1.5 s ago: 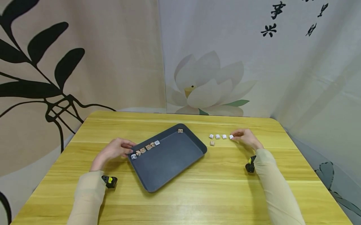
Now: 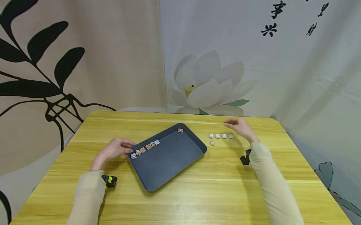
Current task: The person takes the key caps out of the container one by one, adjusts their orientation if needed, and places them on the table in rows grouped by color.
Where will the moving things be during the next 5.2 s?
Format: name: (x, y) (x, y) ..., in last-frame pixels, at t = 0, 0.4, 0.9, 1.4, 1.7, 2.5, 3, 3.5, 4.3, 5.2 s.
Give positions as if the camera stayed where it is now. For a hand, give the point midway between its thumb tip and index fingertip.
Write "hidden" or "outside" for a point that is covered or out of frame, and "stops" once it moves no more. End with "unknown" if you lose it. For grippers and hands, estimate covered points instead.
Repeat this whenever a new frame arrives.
white keycap: (157, 142) (157, 142) (157, 142) (157, 142) (157, 142) (160, 143) (161, 143) (163, 137) (177, 128) (213, 127)
right hand: (220, 123) (191, 118) (158, 128) (154, 137) (154, 139) (155, 143) (156, 144) (158, 137) (172, 128) (208, 128)

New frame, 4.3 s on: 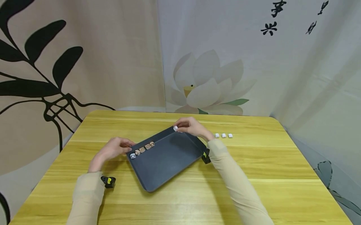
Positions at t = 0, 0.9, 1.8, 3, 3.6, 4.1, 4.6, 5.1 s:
white keycap: (175, 128) (212, 127) (237, 134) stops
right hand: (171, 128) (208, 128) (233, 135) (227, 124) (174, 119) (142, 134) (132, 148) (131, 153)

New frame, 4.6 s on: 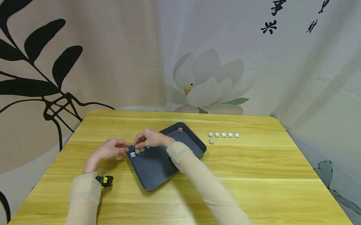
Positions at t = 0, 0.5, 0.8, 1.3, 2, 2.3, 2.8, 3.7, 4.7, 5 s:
white keycap: (133, 154) (133, 154) (132, 156) (133, 155) (147, 139) (165, 129) (197, 128) (238, 127) (243, 135) (243, 136)
right hand: (132, 147) (130, 152) (129, 156) (129, 156) (144, 140) (161, 130) (192, 127) (232, 127) (238, 135) (237, 135)

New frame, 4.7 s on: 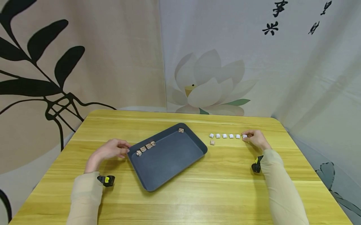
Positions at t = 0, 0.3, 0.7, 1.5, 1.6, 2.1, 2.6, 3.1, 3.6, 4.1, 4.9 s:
pink keycap: (153, 144) (153, 144) (153, 144) (153, 144) (153, 144) (153, 144) (156, 145) (155, 143) (161, 134) (176, 128) (212, 135)
right hand: (239, 136) (238, 136) (234, 123) (157, 127) (153, 131) (149, 142) (151, 146) (150, 143) (157, 133) (172, 128) (208, 136)

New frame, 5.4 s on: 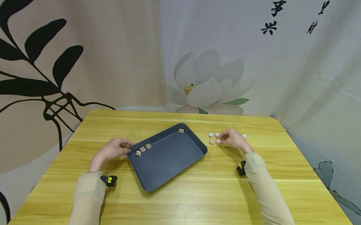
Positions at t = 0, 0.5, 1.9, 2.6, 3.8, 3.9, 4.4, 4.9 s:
pink keycap: (181, 131) (181, 131) (181, 131) (181, 130) (181, 132) (181, 131) (182, 128) (191, 125)
right hand: (215, 142) (216, 143) (177, 126) (176, 127) (180, 130) (179, 130) (178, 128) (187, 127)

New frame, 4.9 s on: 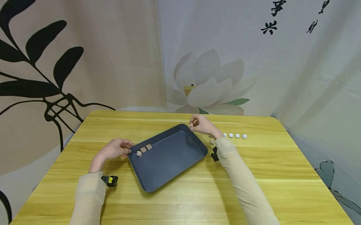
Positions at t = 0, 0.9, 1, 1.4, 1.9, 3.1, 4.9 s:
pink keycap: (191, 126) (212, 129) (215, 130) (223, 133) (226, 141) hidden (226, 142)
right hand: (187, 127) (205, 129) (207, 129) (218, 134) (222, 142) (190, 122) (144, 150)

